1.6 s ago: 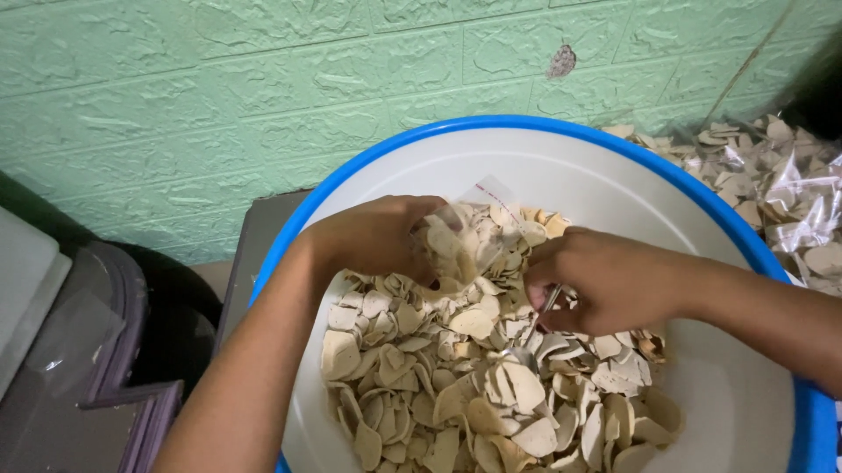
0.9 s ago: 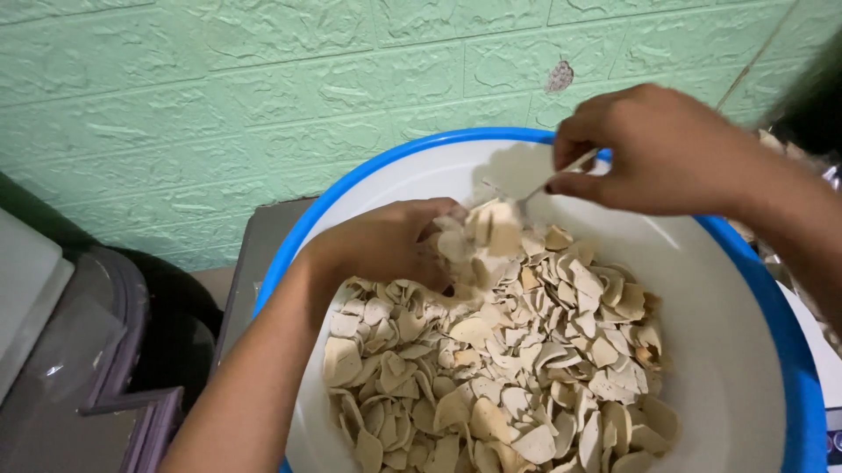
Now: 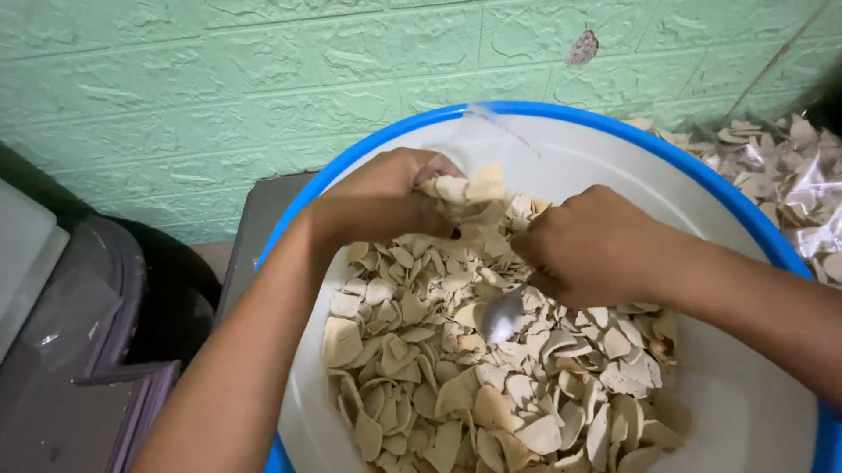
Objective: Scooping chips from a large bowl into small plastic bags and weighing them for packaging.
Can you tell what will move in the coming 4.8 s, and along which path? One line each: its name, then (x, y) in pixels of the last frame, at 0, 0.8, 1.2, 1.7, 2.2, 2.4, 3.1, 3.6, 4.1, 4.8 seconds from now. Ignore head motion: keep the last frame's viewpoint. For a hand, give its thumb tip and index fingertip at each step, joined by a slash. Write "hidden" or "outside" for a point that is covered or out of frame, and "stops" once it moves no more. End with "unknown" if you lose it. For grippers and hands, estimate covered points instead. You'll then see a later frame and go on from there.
metal spoon: (517, 294) (524, 358) (524, 370) (520, 359) (567, 209) (581, 187) (528, 128) (562, 192) (507, 333) (505, 340)
small clear plastic bag of chips: (476, 197) (489, 192) (491, 192) (492, 199) (475, 223) (468, 234) (504, 200) (513, 210) (509, 205) (503, 179)
left hand: (453, 240)/(467, 202) (474, 237)/(482, 182) (468, 239)/(483, 188) (465, 234)/(484, 182) (423, 250)/(455, 203) (424, 267)/(455, 225) (490, 255)/(519, 196) (504, 274)/(515, 213) (491, 253)/(505, 190) (506, 226)/(510, 162)
right hand: (537, 279)/(561, 269) (531, 347)/(544, 330) (527, 362)/(538, 346) (516, 332)/(540, 332) (569, 173)/(634, 194) (597, 144)/(643, 175) (579, 115)/(577, 121) (564, 220)/(583, 221) (523, 307)/(541, 297) (518, 322)/(531, 315)

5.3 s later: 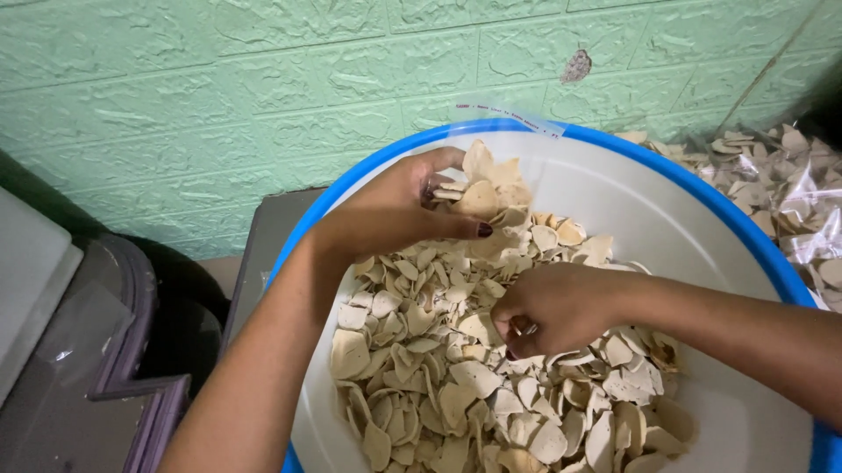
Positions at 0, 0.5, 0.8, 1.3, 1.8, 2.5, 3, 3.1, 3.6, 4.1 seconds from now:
metal spoon: (505, 360) (525, 300) (567, 217) (524, 202) (558, 85) (543, 116) (573, 84) (570, 80) outside outside
small clear plastic bag of chips: (489, 192) (473, 187) (459, 220) (486, 248) (505, 195) (489, 178) (503, 174) (498, 167) (591, 110) outside
left hand: (491, 233)/(492, 175) (471, 237)/(474, 174) (439, 256)/(455, 236) (458, 286)/(481, 239) (498, 243)/(516, 194) (515, 226)/(503, 159) (514, 220)/(511, 137) (512, 212)/(499, 134) (500, 199)/(502, 138) (455, 177)/(467, 130)
right hand: (511, 349)/(517, 343) (516, 278)/(528, 278) (558, 187)/(619, 203) (559, 193)/(581, 192) (601, 96)/(610, 92) (527, 180)/(533, 151) (552, 146)/(547, 124) (541, 156)/(537, 128) (679, 42)/(648, 44) outside

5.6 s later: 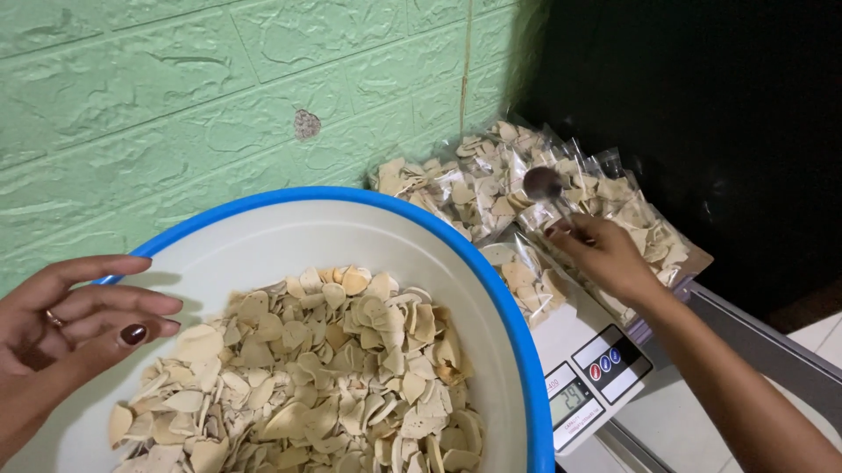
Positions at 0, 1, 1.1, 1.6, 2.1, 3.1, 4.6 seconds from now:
metal spoon: (555, 200) (539, 217) (556, 198) (516, 75) (437, 113) (321, 337) (344, 317)
small clear plastic bag of chips: (526, 279) (530, 279) (533, 258) (491, 135) (439, 163) (430, 206) (430, 206)
left hand: (133, 328)/(147, 263) (133, 334)/(148, 269) (131, 333)/(146, 270) (124, 337)/(132, 281) (133, 356)/(143, 292) outside unknown
right hand: (558, 234)/(552, 244) (543, 242)/(531, 255) (558, 231)/(543, 234) (513, 101)/(507, 112) (442, 127)/(445, 141) (358, 311)/(371, 316) (376, 315)/(388, 313)

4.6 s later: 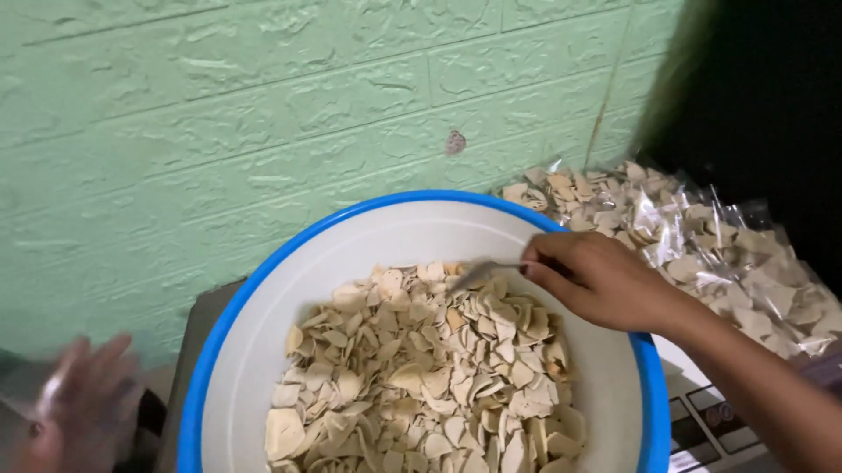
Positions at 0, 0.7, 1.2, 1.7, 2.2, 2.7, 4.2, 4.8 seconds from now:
metal spoon: (497, 267) (452, 209) (424, 265) (429, 264) (427, 261) (419, 280) (427, 337) (412, 371)
small clear plastic bag: hidden (404, 243) (413, 277) (404, 276) (397, 277) (413, 284) (370, 286) (388, 290)
right hand: (524, 269)/(530, 273) (451, 238)/(461, 247) (439, 259)/(446, 258) (453, 258)/(443, 256) (452, 251)/(430, 249) (435, 290)/(422, 294) (443, 346)/(398, 295) (426, 343)/(391, 323)

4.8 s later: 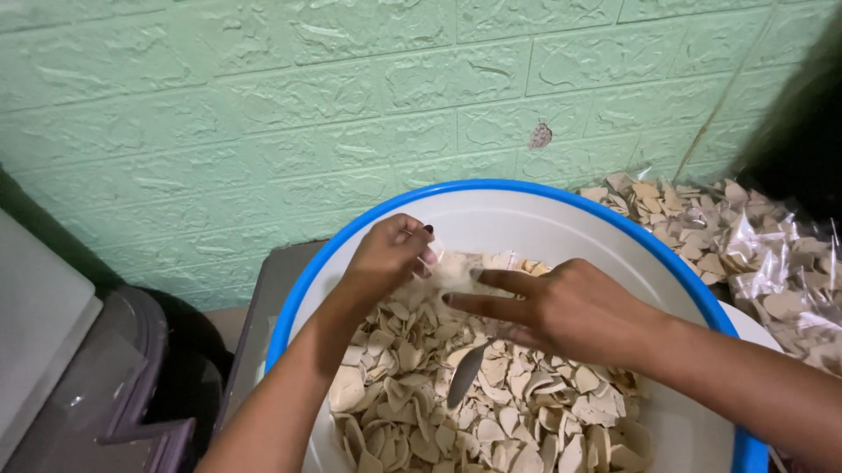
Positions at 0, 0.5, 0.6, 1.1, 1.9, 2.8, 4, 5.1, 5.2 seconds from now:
metal spoon: (479, 352) (485, 348) (485, 344) (487, 348) (525, 318) (559, 401) (501, 248) (602, 302) (602, 302)
small clear plastic bag: (455, 271) (460, 268) (461, 270) (463, 290) (459, 274) (470, 298) (464, 300) (469, 324) (469, 324)
left hand: (428, 235)/(430, 240) (444, 222)/(445, 230) (457, 235)/(442, 213) (452, 334)/(482, 261) (450, 312)/(447, 257) (441, 345)/(457, 282) (452, 345)/(462, 285) (437, 369)/(451, 328) (435, 368)/(450, 329)
right hand: (496, 327)/(461, 303) (497, 333)/(456, 293) (502, 332)/(459, 296) (511, 341)/(460, 317) (535, 295)/(549, 300) (556, 374)/(569, 365) (535, 247)/(545, 240) (645, 272)/(644, 289) (647, 272)/(644, 288)

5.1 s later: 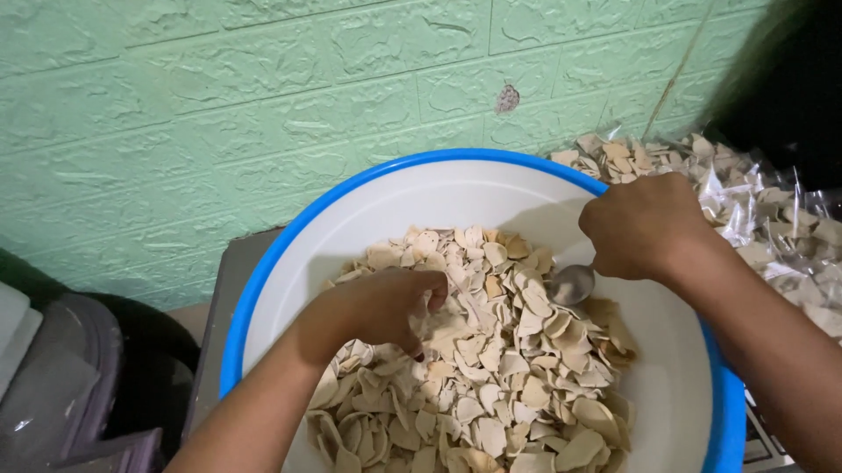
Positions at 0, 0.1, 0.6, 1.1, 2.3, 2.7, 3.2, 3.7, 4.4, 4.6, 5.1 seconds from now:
metal spoon: (583, 275) (584, 275) (561, 272) (592, 287) (552, 327) (517, 277) (526, 245) (494, 214) (486, 344) (449, 337) (435, 335)
small clear plastic bag: (447, 309) (448, 309) (440, 302) (445, 288) (461, 293) (455, 296) (457, 296) (455, 288) (433, 278) (438, 271) (436, 269)
left hand: (417, 359)/(429, 315) (415, 359)/(428, 316) (422, 334)/(422, 320) (417, 311)/(428, 327) (433, 308)/(432, 311) (437, 304)/(436, 304) (444, 304)/(449, 307) (443, 303)/(445, 302) (423, 274)/(422, 275) (424, 269)/(422, 273) (427, 264)/(436, 270)
right hand: (626, 240)/(625, 258) (628, 241)/(625, 258) (603, 254)/(603, 260) (639, 253)/(633, 266) (551, 337)/(562, 331) (534, 253)/(554, 271) (541, 225)/(572, 241) (539, 219)/(542, 214) (515, 323)/(522, 322) (483, 319)/(492, 318) (480, 322)/(479, 339)

